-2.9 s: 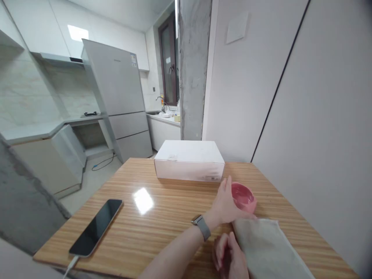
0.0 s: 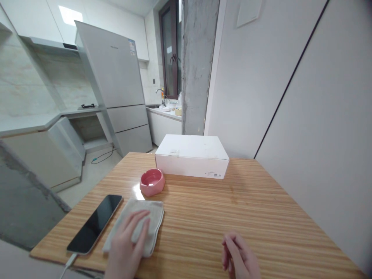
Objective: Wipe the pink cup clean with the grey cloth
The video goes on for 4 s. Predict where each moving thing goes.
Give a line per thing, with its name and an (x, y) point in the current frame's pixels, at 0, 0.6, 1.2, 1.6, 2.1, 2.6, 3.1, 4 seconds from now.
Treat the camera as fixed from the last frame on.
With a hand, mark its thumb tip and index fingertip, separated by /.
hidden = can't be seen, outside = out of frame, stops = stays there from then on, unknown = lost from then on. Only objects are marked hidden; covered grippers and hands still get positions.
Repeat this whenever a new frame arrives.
left hand: (147, 222)/(148, 214) (204, 237)/(206, 250) (204, 240)/(206, 252) (204, 239)/(206, 251) (204, 240)/(205, 252) (204, 240)/(205, 251) (204, 240)/(206, 250) (162, 186)/(154, 174)

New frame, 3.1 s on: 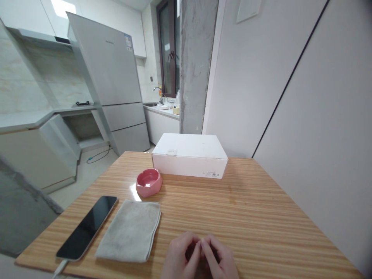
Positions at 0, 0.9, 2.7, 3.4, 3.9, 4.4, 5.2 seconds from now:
pink faceted cup: (149, 182) (152, 182) (192, 187) (197, 188) (200, 190) (197, 210) (194, 195)
grey cloth: (131, 230) (131, 230) (178, 223) (227, 222) (219, 178) (212, 199) (206, 194)
left hand: (202, 242)/(204, 253) (159, 187)/(151, 174) (172, 245)/(173, 234) unknown
right hand: (200, 240)/(200, 257) (203, 238)/(202, 255) (210, 222)/(189, 229) (235, 210)/(229, 208) (216, 177)/(211, 176) (209, 199)/(209, 190) (202, 213)/(194, 205)

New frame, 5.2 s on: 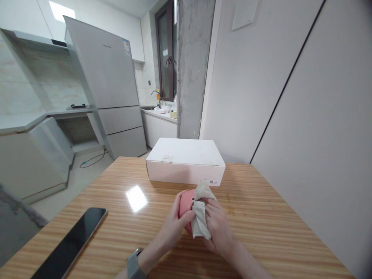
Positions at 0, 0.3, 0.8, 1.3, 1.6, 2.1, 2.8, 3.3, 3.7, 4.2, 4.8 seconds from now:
pink faceted cup: (189, 208) (178, 231) (181, 221) (179, 222) (184, 222) (182, 221) (188, 213) (184, 222) (185, 216) (187, 213) (184, 218)
grey cloth: (202, 209) (190, 228) (192, 216) (191, 222) (197, 217) (196, 220) (202, 212) (198, 219) (197, 215) (199, 212) (198, 215)
left hand: (193, 209)/(191, 193) (188, 196)/(196, 207) (185, 193)/(193, 201) (182, 193)/(195, 206) (185, 195)/(197, 204) (183, 193)/(198, 206) (185, 194)/(200, 201) (187, 196)/(196, 201) (185, 195)/(198, 202) (187, 195)/(197, 198) (187, 194)/(198, 201)
right hand: (198, 229)/(189, 219) (190, 252)/(181, 240) (188, 234)/(182, 227) (191, 244)/(181, 229) (195, 239)/(189, 230) (196, 244)/(185, 229) (199, 232)/(190, 222) (196, 240)/(188, 230) (196, 235)/(186, 225) (197, 229)/(189, 221) (196, 234)/(187, 225)

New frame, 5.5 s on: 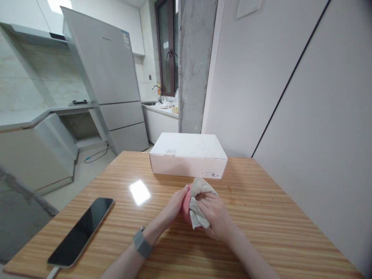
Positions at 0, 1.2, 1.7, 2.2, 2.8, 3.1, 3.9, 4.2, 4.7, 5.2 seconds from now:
pink faceted cup: (188, 205) (187, 208) (189, 201) (192, 196) (191, 200) (197, 195) (194, 196) (183, 211) (194, 198) (185, 211)
grey cloth: (200, 202) (198, 204) (202, 201) (204, 199) (203, 202) (210, 194) (208, 200) (198, 213) (206, 199) (198, 210)
right hand: (196, 220)/(189, 212) (195, 222)/(187, 210) (198, 219)/(190, 207) (201, 215)/(193, 205) (200, 217)/(192, 207) (205, 211)/(198, 203) (202, 216)/(194, 202) (195, 229)/(186, 217) (202, 215)/(193, 203) (195, 226)/(187, 216)

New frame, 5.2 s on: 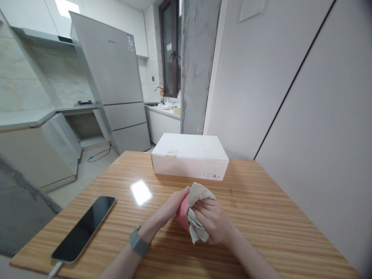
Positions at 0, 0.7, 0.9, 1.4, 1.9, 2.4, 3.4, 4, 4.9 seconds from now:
pink faceted cup: (185, 212) (185, 216) (187, 206) (185, 216) (193, 201) (189, 198) hidden (192, 199) (196, 196)
grey cloth: (198, 211) (199, 216) (201, 208) (198, 216) (207, 202) (203, 199) (201, 209) (213, 189) (213, 195)
right hand: (195, 227)/(187, 217) (196, 232)/(187, 220) (197, 225)/(189, 212) (196, 231)/(188, 221) (202, 219)/(193, 204) (199, 215)/(190, 204) (195, 228)/(187, 210) (213, 183)/(201, 187) (213, 187)/(205, 185)

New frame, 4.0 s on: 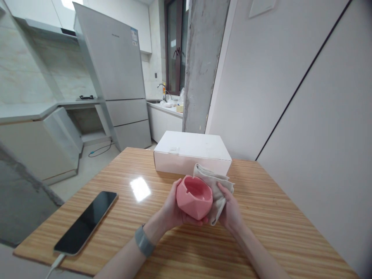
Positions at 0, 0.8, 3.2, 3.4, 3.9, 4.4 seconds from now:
pink faceted cup: (195, 198) (199, 195) (206, 205) (203, 200) (207, 203) (204, 204)
left hand: (184, 179)/(206, 193) (188, 183)/(206, 193) (197, 192)/(197, 188) (201, 197)/(192, 183) (196, 189)/(197, 186) (200, 195)/(198, 185)
right hand: (217, 182)/(205, 186) (216, 186)/(208, 184) (217, 183)/(212, 182) (217, 185)/(211, 182) (220, 183)/(214, 181) (216, 183)/(211, 182)

